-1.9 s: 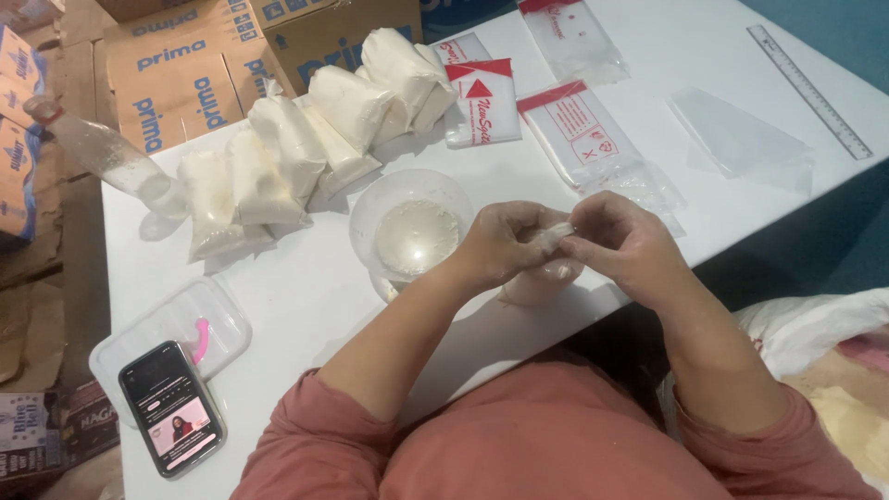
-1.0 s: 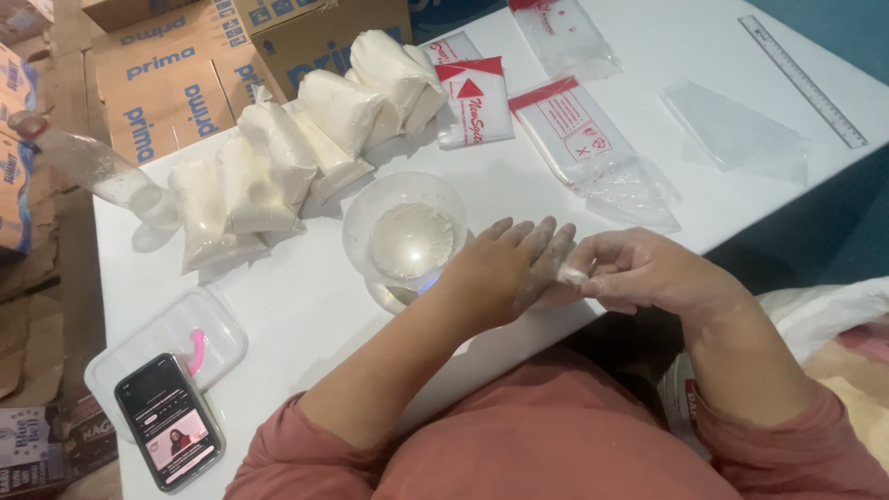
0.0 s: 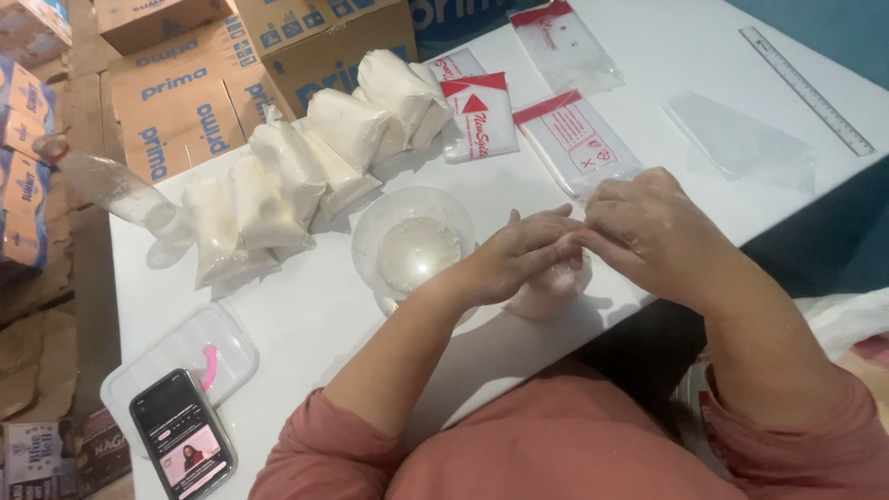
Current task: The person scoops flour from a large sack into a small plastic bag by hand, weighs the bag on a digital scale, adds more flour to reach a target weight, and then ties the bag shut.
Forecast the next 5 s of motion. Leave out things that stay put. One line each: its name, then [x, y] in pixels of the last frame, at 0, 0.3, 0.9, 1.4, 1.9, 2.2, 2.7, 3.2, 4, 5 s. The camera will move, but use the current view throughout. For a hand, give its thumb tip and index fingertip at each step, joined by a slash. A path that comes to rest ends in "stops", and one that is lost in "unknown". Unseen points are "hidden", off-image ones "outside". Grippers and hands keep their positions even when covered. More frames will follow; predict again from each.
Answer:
left hand: [572, 242]/[583, 266] [568, 243]/[580, 262] [571, 234]/[578, 235] [566, 259]/[571, 247] [557, 262]/[560, 250] [563, 259]/[569, 233] [555, 234]/[556, 232] [570, 242]/[575, 234] [562, 245]/[569, 226] [551, 246]/[554, 236]
right hand: [576, 238]/[601, 247] [590, 239]/[593, 241] [571, 261]/[586, 271] [566, 249]/[581, 267] [571, 252]/[570, 237] [571, 253]/[570, 245] [562, 262]/[556, 254] [550, 277]/[559, 264] [560, 269]/[561, 262] [564, 257]/[560, 254]

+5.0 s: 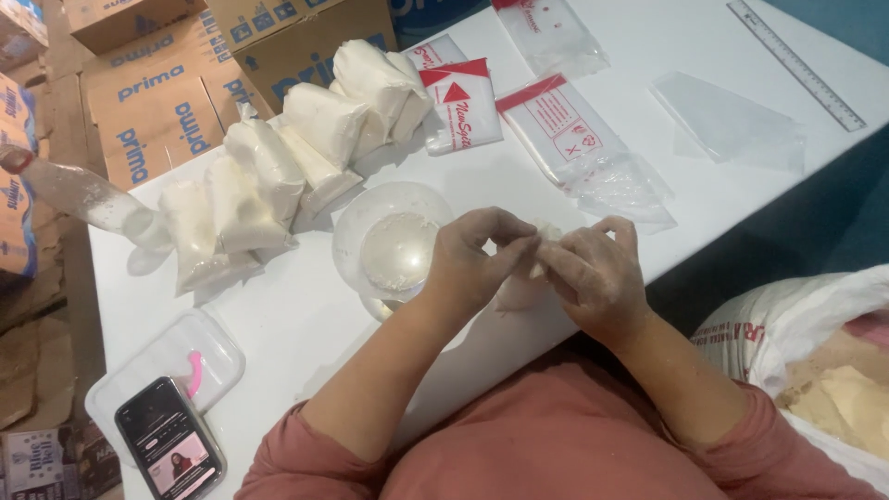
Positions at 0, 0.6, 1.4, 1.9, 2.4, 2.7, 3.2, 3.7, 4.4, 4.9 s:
left hand: [529, 242]/[531, 232] [521, 246]/[529, 239] [531, 249]/[530, 245] [532, 244]/[530, 238] [530, 239]/[492, 173] [531, 243]/[491, 170] [534, 249]/[520, 181] [543, 260]/[525, 181] [549, 261]/[560, 279] [536, 227]/[548, 238]
right hand: [542, 253]/[538, 250] [540, 255]/[532, 252] [538, 254]/[538, 246] [545, 238]/[547, 233] [535, 239]/[536, 234] [538, 239]/[543, 236] [541, 252]/[539, 253] [539, 244]/[538, 239] [574, 251]/[599, 276] [555, 250]/[554, 242]

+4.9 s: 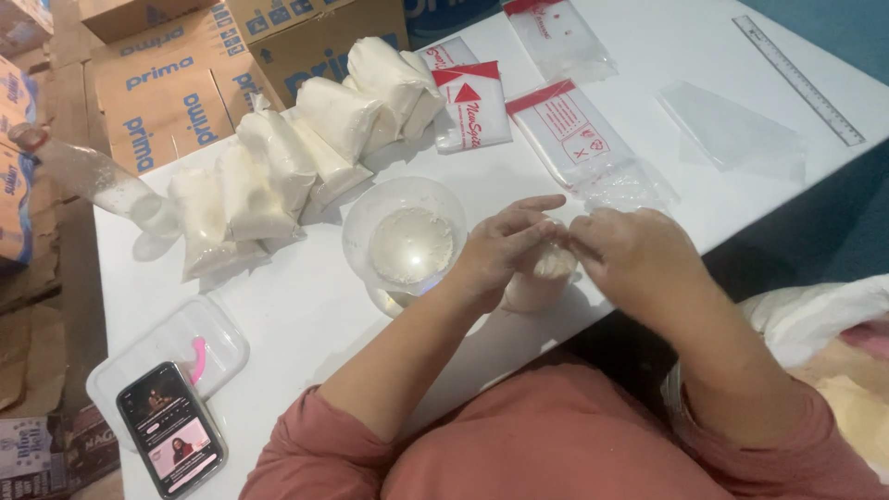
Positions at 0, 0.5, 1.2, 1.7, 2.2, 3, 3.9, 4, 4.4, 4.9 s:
small clear plastic bag of flour: [542, 279] [550, 285] [553, 280] [553, 278] [541, 282] [539, 272] [536, 283] [536, 285] [549, 275] [562, 274]
left hand: [551, 220]/[562, 232] [569, 253]/[564, 232] [574, 256]/[563, 237] [553, 246]/[562, 233] [562, 227]/[556, 222] [534, 217]/[532, 216] [568, 240]/[555, 234] [564, 233]/[555, 236] [560, 248]/[571, 206] [579, 243]/[592, 256]
right hand: [569, 244]/[567, 237] [568, 241]/[577, 239] [563, 247]/[565, 237] [559, 256]/[560, 243] [541, 262]/[552, 258] [547, 239]/[545, 233] [545, 268]/[546, 254] [551, 261]/[552, 249] [582, 245]/[577, 238] [587, 235]/[600, 242]

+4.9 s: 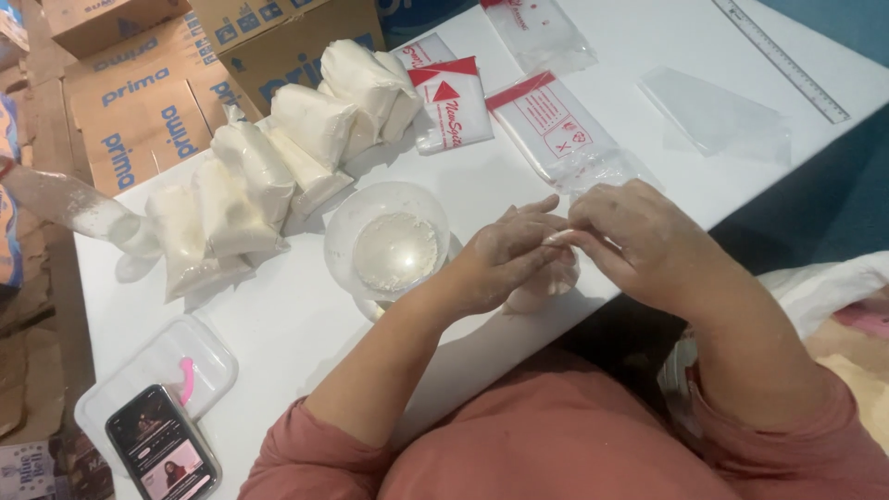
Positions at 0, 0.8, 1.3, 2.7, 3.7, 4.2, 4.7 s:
small clear plastic bag of flour: [545, 279] [523, 282] [522, 295] [521, 290] [519, 287] [529, 283] [533, 280]
left hand: [559, 248]/[574, 259] [539, 214]/[555, 221] [537, 259]/[545, 248] [532, 235]/[538, 227] [534, 222]/[531, 221] [532, 232]/[535, 217] [540, 242]/[539, 224]
right hand: [568, 238]/[581, 244] [559, 265]/[555, 264] [539, 250]/[550, 253] [524, 270]/[529, 258] [539, 243]/[536, 240] [544, 244]/[534, 240] [558, 238]/[545, 234]

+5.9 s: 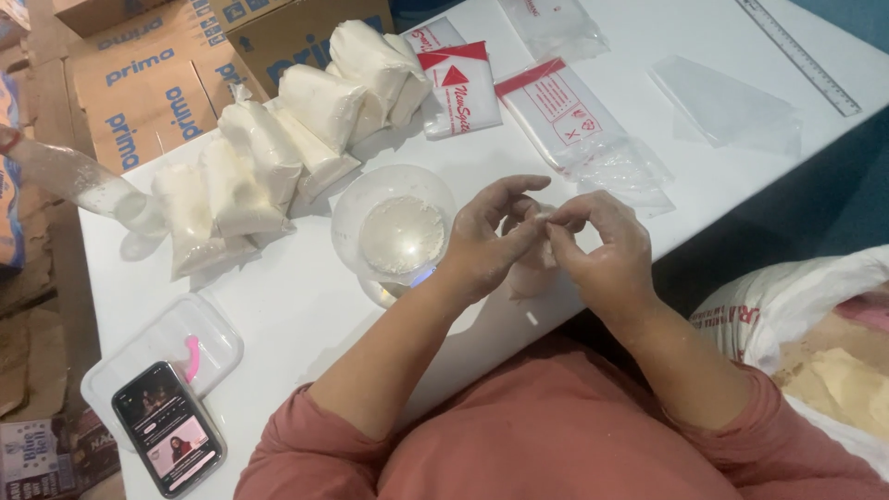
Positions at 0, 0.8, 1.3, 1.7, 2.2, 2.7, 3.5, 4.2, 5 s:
left hand: [540, 222]/[544, 187] [542, 216]/[527, 176] [531, 212]/[510, 173] [545, 215]/[508, 168] [534, 226]/[535, 186] [534, 227]/[517, 176] [549, 228]/[553, 220] [561, 235]/[565, 220] [557, 228]/[556, 217]
right hand: [552, 224]/[552, 218] [540, 226]/[550, 215] [543, 219]/[547, 213] [552, 218]/[557, 218] [550, 225]/[553, 225] [539, 226]/[542, 222] [559, 230]/[562, 220] [558, 227]/[564, 218] [558, 227]/[570, 224]

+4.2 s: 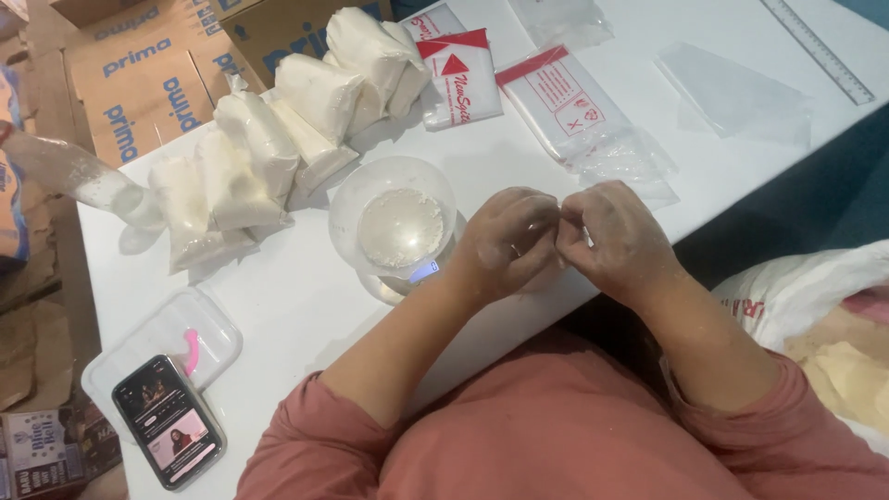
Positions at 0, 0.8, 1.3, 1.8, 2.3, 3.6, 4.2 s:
small clear plastic bag of flour: [546, 265] [551, 260] [550, 254] [562, 246] [570, 240] [567, 246] [553, 220]
left hand: [561, 228]/[566, 212] [557, 221]/[556, 210] [545, 210]/[542, 203] [569, 216]/[554, 227] [570, 226]/[560, 221] [561, 212]/[562, 205] [569, 258]/[551, 204]
right hand: [559, 219]/[565, 210] [559, 220]/[571, 217] [550, 204]/[561, 202] [572, 184]/[571, 197] [586, 201]/[608, 180] [572, 188]/[579, 227] [524, 251]/[539, 170]

